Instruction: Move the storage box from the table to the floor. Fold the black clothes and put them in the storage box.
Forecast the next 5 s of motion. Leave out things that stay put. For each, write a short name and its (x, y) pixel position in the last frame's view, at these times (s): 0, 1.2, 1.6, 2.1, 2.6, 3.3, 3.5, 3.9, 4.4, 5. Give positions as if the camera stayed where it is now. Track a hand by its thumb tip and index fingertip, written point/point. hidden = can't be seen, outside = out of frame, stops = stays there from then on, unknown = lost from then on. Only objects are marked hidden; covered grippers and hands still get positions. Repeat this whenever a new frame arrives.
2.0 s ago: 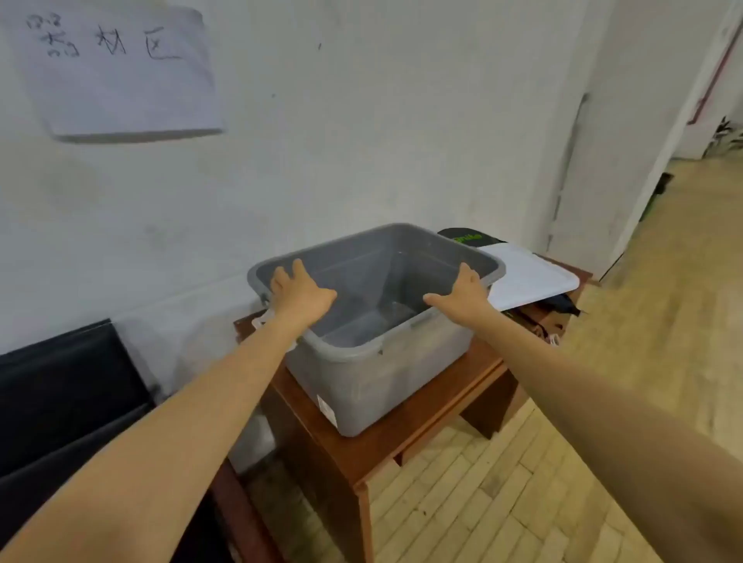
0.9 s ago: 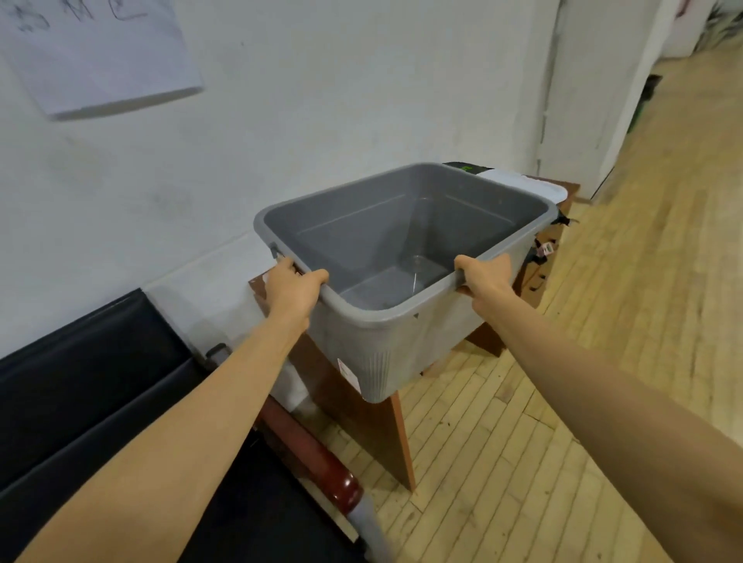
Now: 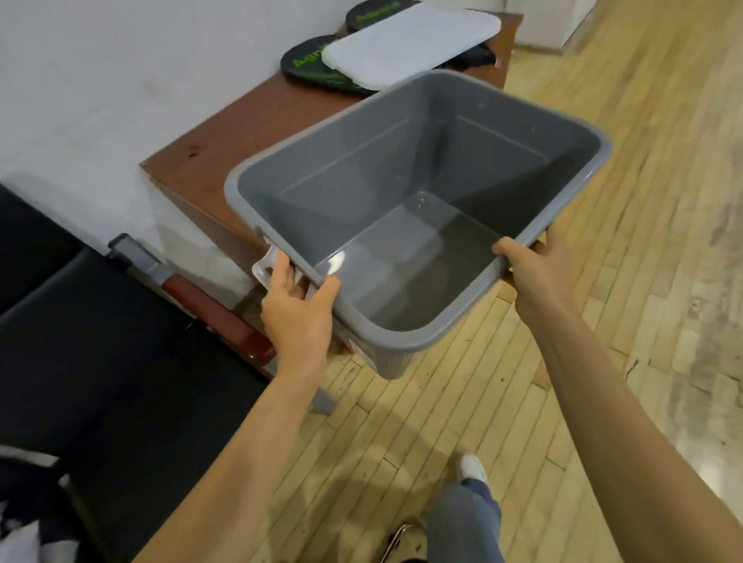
gray plastic storage box: (412, 221) (394, 361) (395, 363) (398, 371) (435, 330) stops
left hand: (339, 277)/(297, 237) (372, 415)/(350, 402) (370, 419)/(349, 405) (376, 434)/(361, 420) (269, 453)/(258, 441) (44, 546)/(29, 538) (33, 558)/(16, 553) outside outside outside
right hand: (492, 243)/(522, 222) (433, 383)/(450, 367) (433, 397)/(449, 385) (429, 414)/(442, 405) (299, 442)/(302, 410) (76, 500)/(69, 468) (58, 504)/(52, 476) (4, 547)/outside outside outside

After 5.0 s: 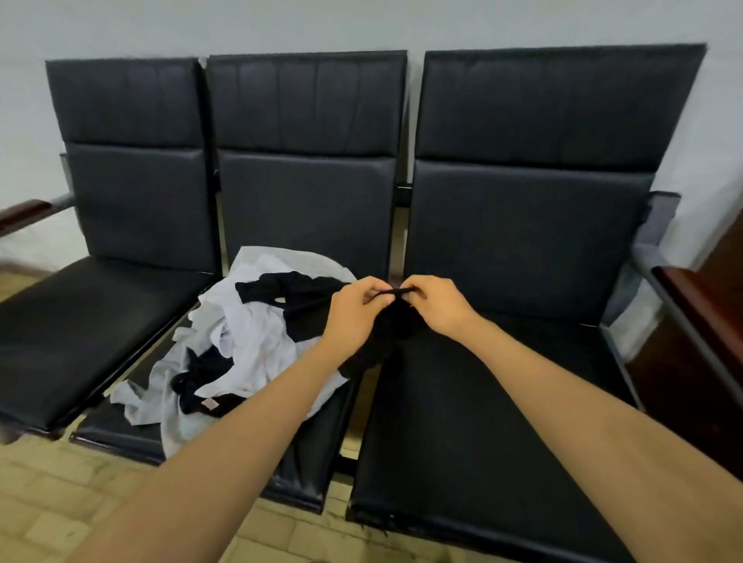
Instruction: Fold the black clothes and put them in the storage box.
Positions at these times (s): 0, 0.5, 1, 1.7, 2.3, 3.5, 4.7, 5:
black tank top with white label: (377, 325) (420, 402) (423, 403) (546, 436) (526, 439) (528, 423) (529, 436) (548, 409)
crumpled black garment: (296, 300) (336, 349) (332, 356) (396, 373) (397, 370) (331, 371) (327, 366) (327, 366)
left hand: (390, 297)/(392, 292) (377, 385)/(369, 344) (401, 342)/(394, 343) (422, 386)/(400, 368) (452, 358)/(443, 356) (349, 394)/(334, 373) (475, 359)/(465, 361) (467, 313)/(470, 300)
right hand: (406, 292)/(397, 294) (429, 391)/(428, 358) (428, 346)/(427, 346) (484, 440)/(476, 386) (501, 405)/(485, 378) (466, 421)/(464, 384) (598, 368)/(599, 366) (640, 321)/(633, 305)

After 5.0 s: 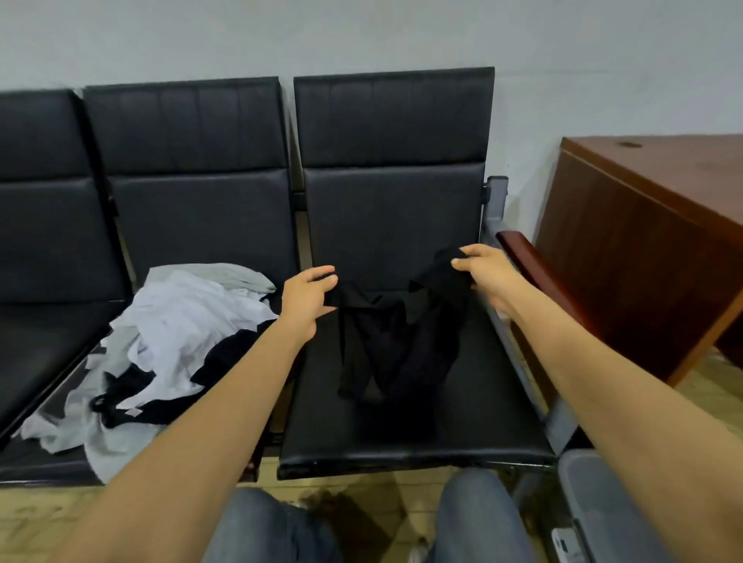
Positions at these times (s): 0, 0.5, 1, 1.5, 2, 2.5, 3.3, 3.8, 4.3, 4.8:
black tank top with white label: (401, 337) (389, 272) (393, 330) (391, 336) (396, 347) (409, 340) (414, 334) (412, 338) (414, 329) (405, 355)
left hand: (334, 278)/(335, 269) (322, 240)/(322, 228) (384, 367)/(389, 369) (355, 370)/(351, 351) (329, 373)/(322, 355) (355, 314)/(353, 311) (381, 262)/(395, 236) (373, 264)/(371, 238) (328, 273)/(327, 270) (332, 327)/(337, 329)
right hand: (449, 263)/(448, 254) (464, 232)/(459, 223) (408, 351)/(417, 344) (402, 347)/(401, 346) (392, 381)/(390, 366) (359, 364)/(368, 336) (402, 304)/(419, 293) (410, 341)/(410, 345) (471, 257)/(464, 241) (448, 344)/(446, 346)

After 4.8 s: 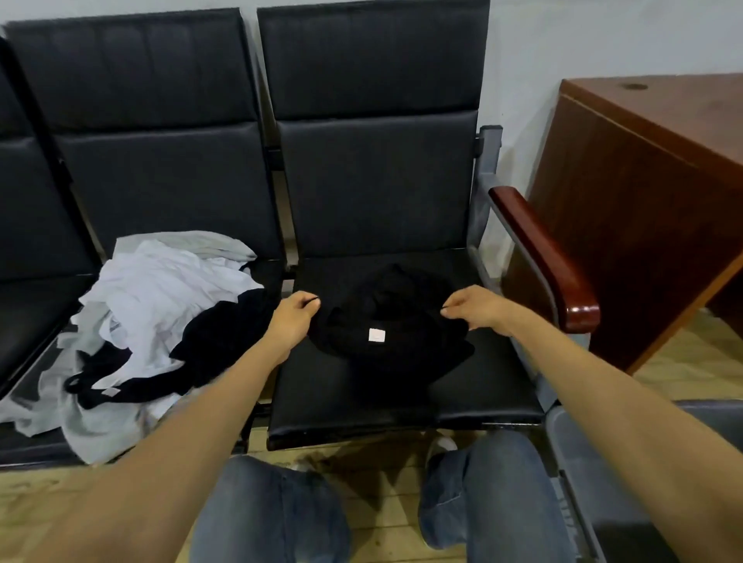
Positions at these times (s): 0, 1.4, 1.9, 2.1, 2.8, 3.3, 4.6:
black tank top with white label: (395, 325) (388, 327) (388, 312) (420, 299) (374, 329) (394, 333) (394, 367)
left hand: (316, 299)/(322, 300) (370, 375)/(358, 352) (349, 278)/(350, 274) (366, 249)/(372, 242) (325, 342)/(299, 320) (384, 345)/(389, 343) (393, 296)/(394, 281)
right hand: (439, 313)/(436, 315) (423, 337)/(431, 315) (451, 247)/(452, 241) (486, 203)/(494, 199) (375, 286)/(375, 273) (416, 317)/(422, 324) (456, 305)/(462, 300)

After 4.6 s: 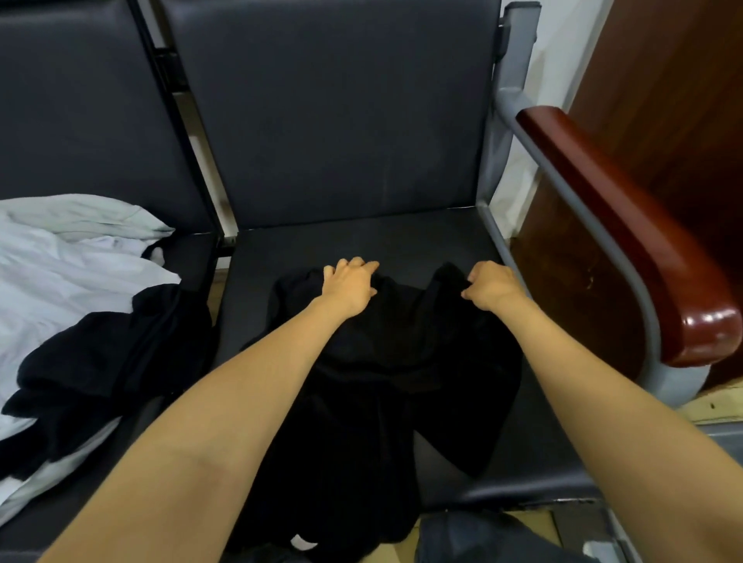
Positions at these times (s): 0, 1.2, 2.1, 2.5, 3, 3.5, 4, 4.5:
black tank top with white label: (377, 389) (343, 411) (349, 406) (340, 394) (355, 303) (358, 348) (364, 361) (364, 349)
left hand: (372, 284)/(374, 261) (382, 336)/(383, 289) (294, 365)/(276, 372) (219, 296)/(211, 308) (306, 188)/(283, 146) (333, 373)/(319, 326) (277, 341)/(262, 325) (291, 282)/(276, 261)
right hand: (466, 294)/(474, 284) (436, 331)/(439, 333) (527, 234)/(508, 238) (533, 237)/(520, 231) (452, 153)/(468, 126) (416, 342)/(414, 307) (428, 322)/(441, 312) (395, 282)/(403, 255)

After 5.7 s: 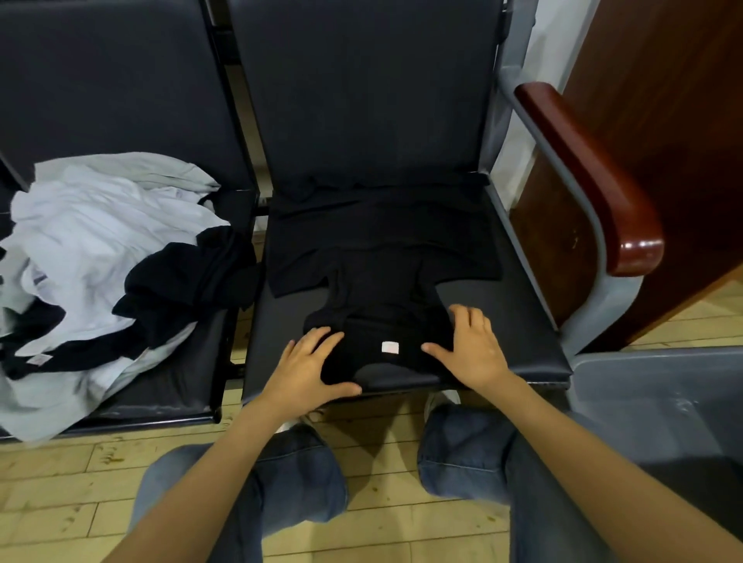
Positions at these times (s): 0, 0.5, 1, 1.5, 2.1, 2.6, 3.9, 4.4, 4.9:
black tank top with white label: (381, 273) (381, 280) (388, 333) (403, 430) (383, 303) (381, 305) (384, 307) (387, 303) (391, 297)
left hand: (364, 381)/(341, 329) (314, 351)/(319, 337) (289, 325)/(286, 318) (259, 357)/(263, 343) (306, 208)/(304, 202) (326, 241)/(328, 238) (279, 209)/(271, 202) (335, 237)/(332, 225) (341, 235)/(329, 225)
right hand: (422, 340)/(448, 305) (447, 337)/(458, 336) (492, 319)/(489, 265) (570, 302)/(538, 294) (441, 179)/(433, 179) (407, 228)/(404, 227) (416, 232)/(415, 219) (432, 200)/(437, 189) (447, 218)/(456, 205)

